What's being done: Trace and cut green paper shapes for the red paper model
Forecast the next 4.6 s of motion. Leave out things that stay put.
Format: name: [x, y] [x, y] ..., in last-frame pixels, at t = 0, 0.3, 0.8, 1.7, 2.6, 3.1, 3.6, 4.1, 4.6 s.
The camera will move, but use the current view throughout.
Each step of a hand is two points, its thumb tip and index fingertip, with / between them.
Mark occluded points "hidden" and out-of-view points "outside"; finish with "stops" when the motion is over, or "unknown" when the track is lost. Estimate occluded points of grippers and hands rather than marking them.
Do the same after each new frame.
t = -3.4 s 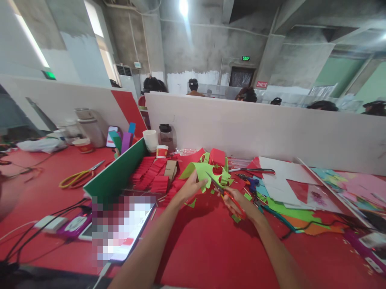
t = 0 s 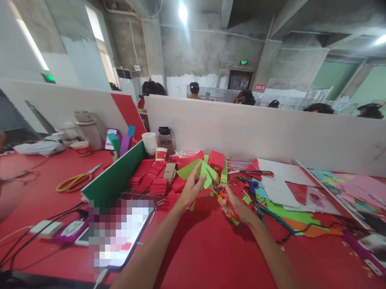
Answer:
left hand: [208, 176]/[203, 163] [208, 176]/[203, 163] [208, 178]/[203, 164] [210, 182]/[208, 167] [210, 181]/[208, 170] [207, 176]/[203, 174] [211, 179]/[206, 173] [211, 180]/[207, 177] [209, 177]/[206, 186]

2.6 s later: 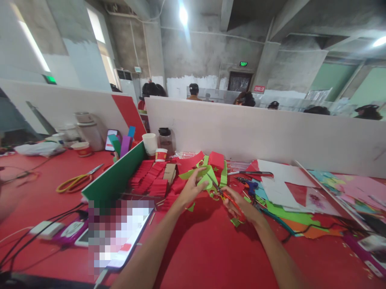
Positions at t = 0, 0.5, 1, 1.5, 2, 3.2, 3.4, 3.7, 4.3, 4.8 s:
left hand: [210, 182]/[208, 170] [207, 176]/[203, 175] [210, 180]/[206, 173] [210, 180]/[207, 178] [209, 177]/[206, 187] stops

